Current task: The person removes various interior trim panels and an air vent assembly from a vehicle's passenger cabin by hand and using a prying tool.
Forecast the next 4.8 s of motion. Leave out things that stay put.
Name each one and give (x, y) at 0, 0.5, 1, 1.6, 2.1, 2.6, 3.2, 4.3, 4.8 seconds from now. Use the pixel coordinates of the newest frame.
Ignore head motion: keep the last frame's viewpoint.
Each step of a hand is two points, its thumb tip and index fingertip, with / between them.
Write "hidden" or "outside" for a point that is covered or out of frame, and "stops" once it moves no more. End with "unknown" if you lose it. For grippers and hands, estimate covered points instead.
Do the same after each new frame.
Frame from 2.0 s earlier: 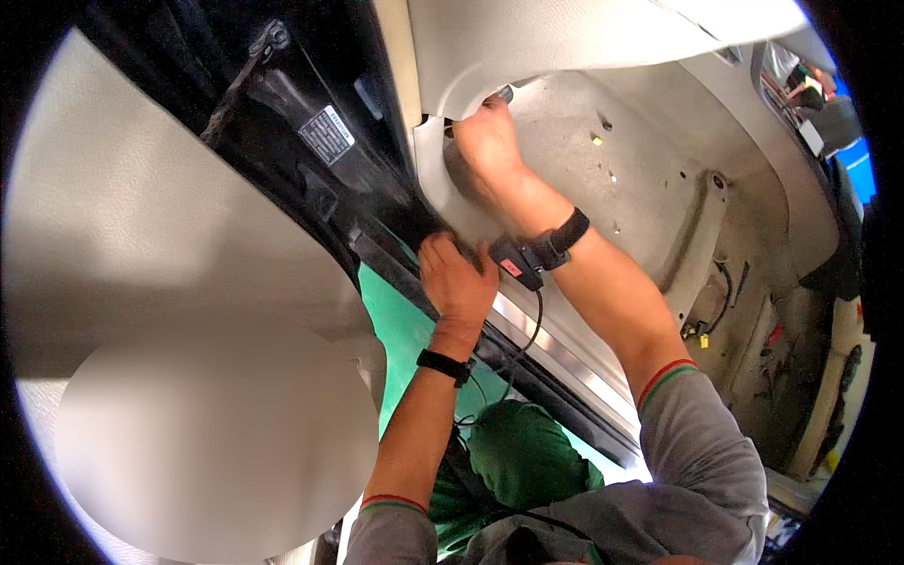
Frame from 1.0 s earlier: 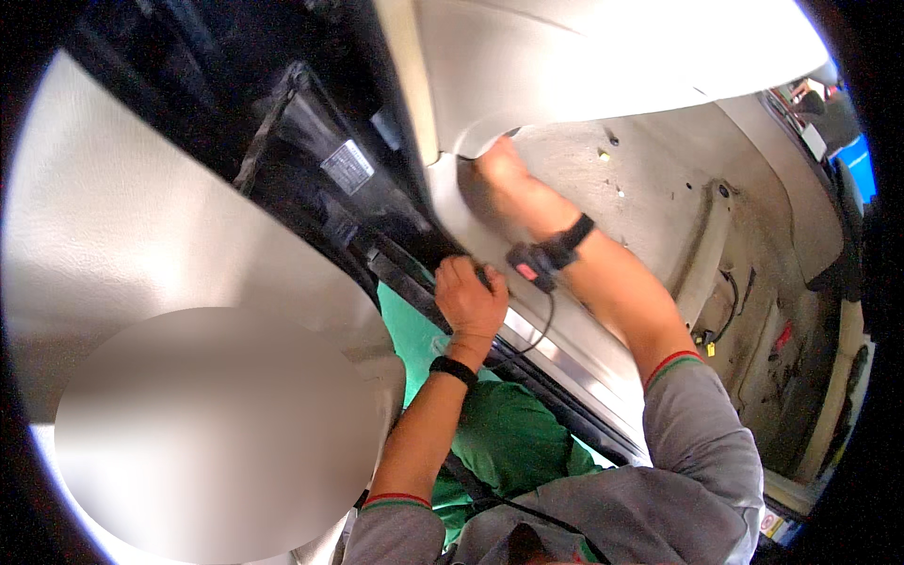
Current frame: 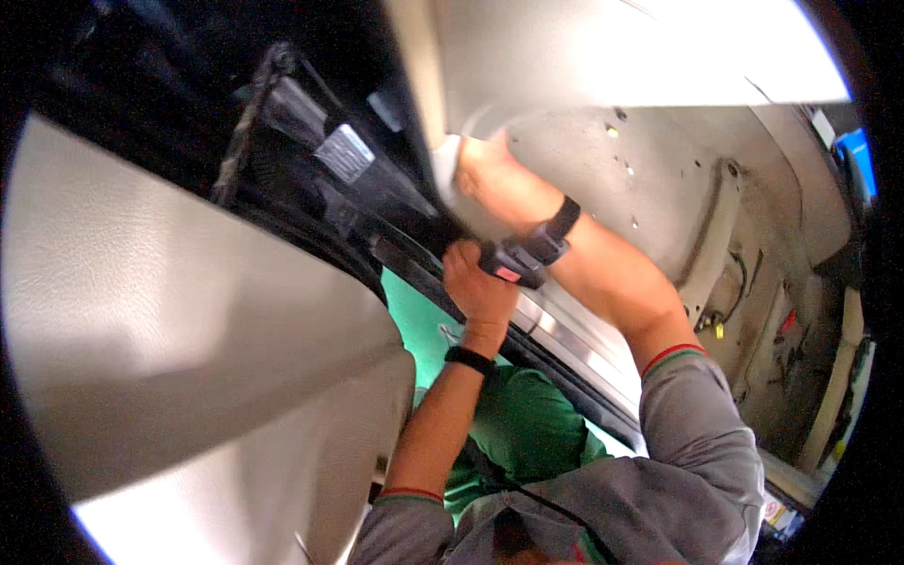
left hand: (505, 254)/(479, 250) (477, 248)/(457, 247) (479, 252)/(459, 248) (443, 171)/(367, 173) (419, 125)/(338, 110) (382, 153)/(354, 160) (542, 251)/(529, 242) (549, 248)/(534, 243) (547, 245)/(533, 238)
right hand: (441, 98)/(432, 93) (457, 136)/(447, 134) (419, 110)/(418, 119) (657, 269)/(664, 250) (655, 271)/(667, 249) (654, 268)/(664, 248) (645, 265)/(659, 249) (626, 261)/(628, 251) (631, 260)/(632, 252)

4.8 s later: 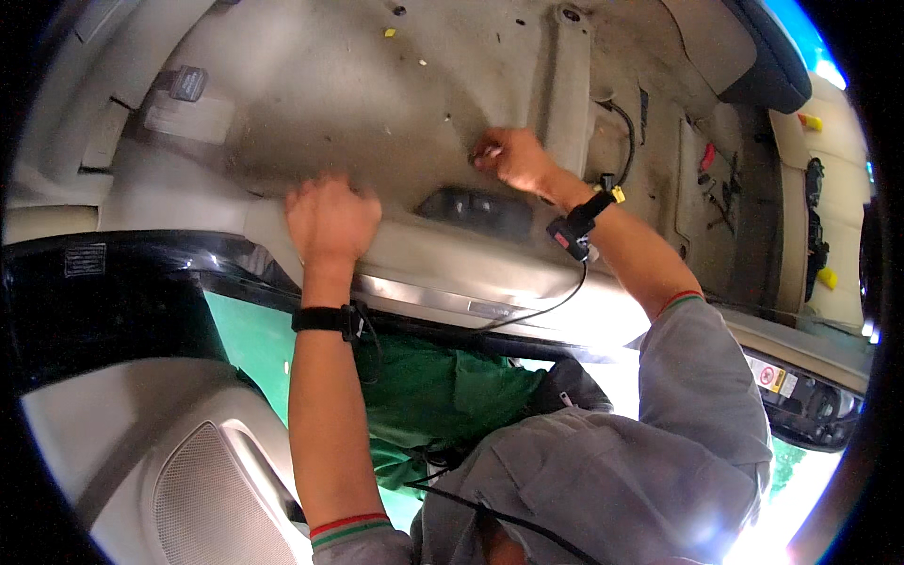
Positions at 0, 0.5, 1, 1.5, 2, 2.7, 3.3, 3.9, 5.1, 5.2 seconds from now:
black wiring harness with yellow and white connectors: (621, 178) (621, 178) (621, 178) (621, 178) (621, 178) (621, 178) (605, 173) (571, 101) (657, 186) (663, 190)
left hand: (357, 191)/(343, 189) (355, 197)/(344, 199) (351, 202)/(338, 200) (337, 199)/(324, 196) (340, 194)/(330, 191) (337, 187)/(327, 188) (340, 191)/(329, 192) stops
right hand: (481, 161)/(480, 153) (416, 29)/(420, 21) (386, 60)/(382, 57) (460, 129)/(440, 114) (601, 281)/(585, 267) (579, 354)/(585, 353) (583, 164)/(581, 174) (573, 94)/(563, 91) (675, 218)/(662, 196) (689, 223)/(677, 201)

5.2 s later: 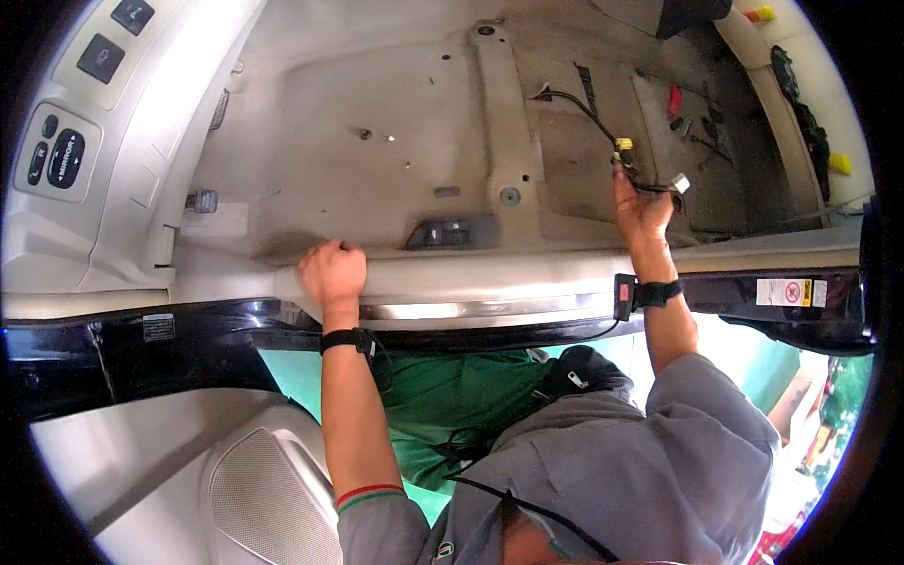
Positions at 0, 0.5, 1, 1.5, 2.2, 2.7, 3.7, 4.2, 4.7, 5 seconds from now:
left hand: (345, 247)/(339, 250) (345, 246)/(339, 248) (345, 247)/(340, 246) (356, 244)/(348, 249) (360, 234)/(350, 237) unknown
right hand: (658, 171)/(639, 155) (679, 196)/(662, 182) (574, 246)/(583, 246) (572, 242)/(580, 240) (575, 235)/(582, 234) (411, 208)/(427, 197) (174, 293)/(200, 270) (185, 311)/(208, 289) (238, 327)/(235, 308) (226, 320)/(227, 301)

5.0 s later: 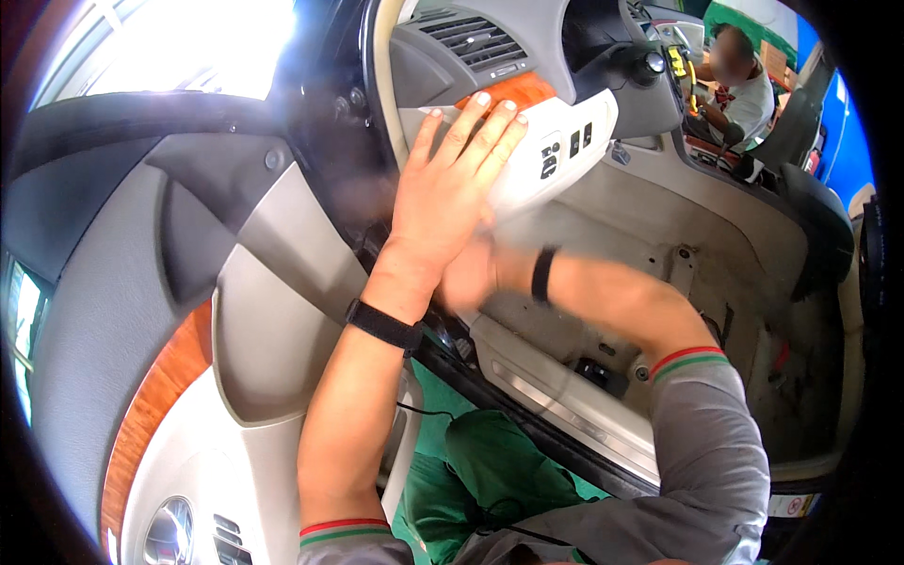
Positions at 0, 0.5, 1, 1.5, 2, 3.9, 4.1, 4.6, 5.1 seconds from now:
right hand: (447, 305)/(456, 297) (472, 248)/(485, 239) (427, 71)/(428, 11) (554, 301)/(553, 273) (642, 424)/(648, 431) unknown

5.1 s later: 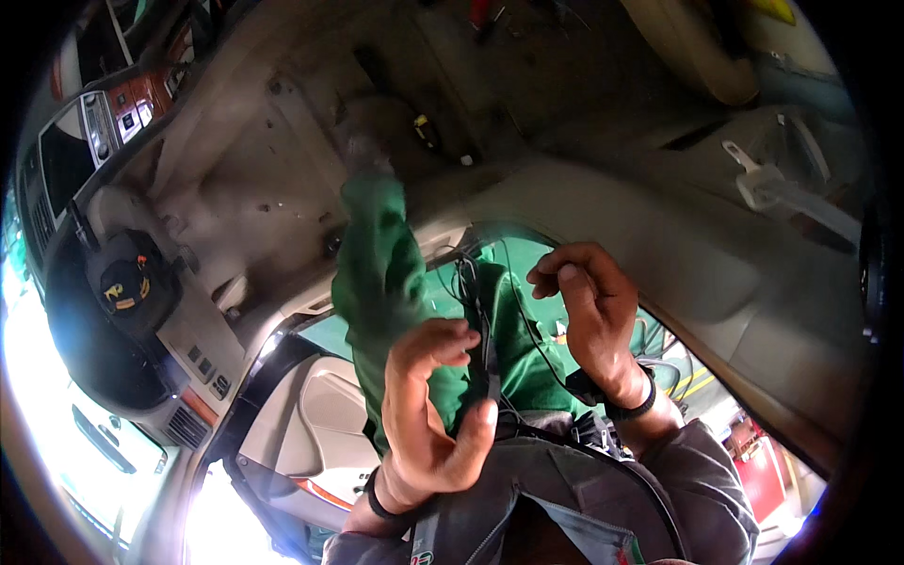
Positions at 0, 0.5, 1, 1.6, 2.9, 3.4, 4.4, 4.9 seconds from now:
left hand: (491, 401)/(457, 337) outside outside outside outside outside stops
right hand: (567, 265)/(548, 265) outside outside outside outside unknown

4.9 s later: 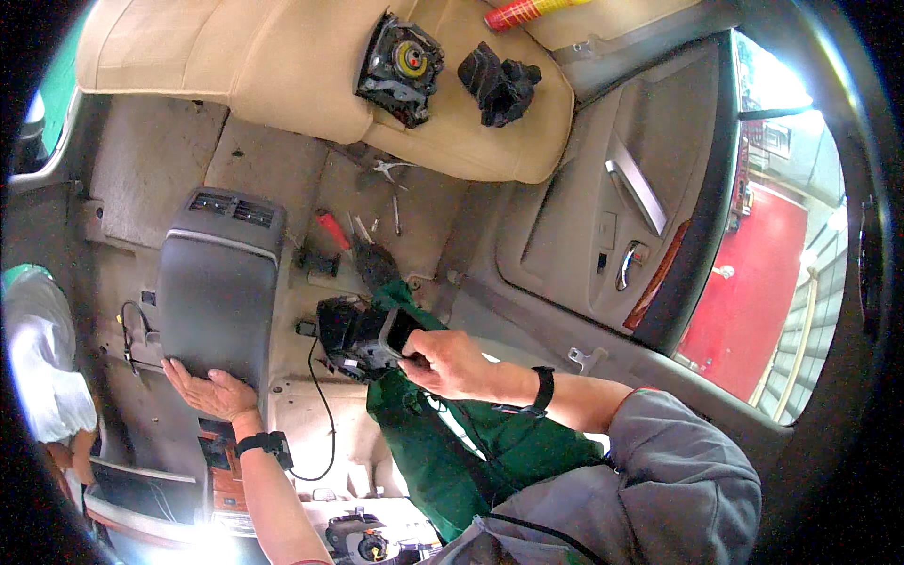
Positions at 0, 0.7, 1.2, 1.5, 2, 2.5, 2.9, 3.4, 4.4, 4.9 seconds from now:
black and grey plastic air vent assembly: (367, 339) (366, 383) (358, 407) (336, 390) (314, 346) (328, 296) (317, 271) (296, 351) (306, 342) (320, 372)
left hand: (209, 368)/(173, 357) (204, 371)/(168, 361) (283, 434)/(258, 418) (336, 416)/(324, 375) (310, 359)/(296, 328) (319, 317)/(316, 288) (284, 348)/(298, 325) (271, 356)/(277, 331) (276, 345)/(279, 323) (280, 376)/(291, 347)
right hand: (404, 366)/(412, 352) (409, 395)/(415, 383) (385, 397)/(392, 385) (360, 384)/(363, 371) (334, 337)/(337, 316) (360, 266)/(352, 235) (359, 199)/(345, 183) (333, 216)/(326, 203) (345, 208)/(335, 189) (382, 134)/(370, 102)

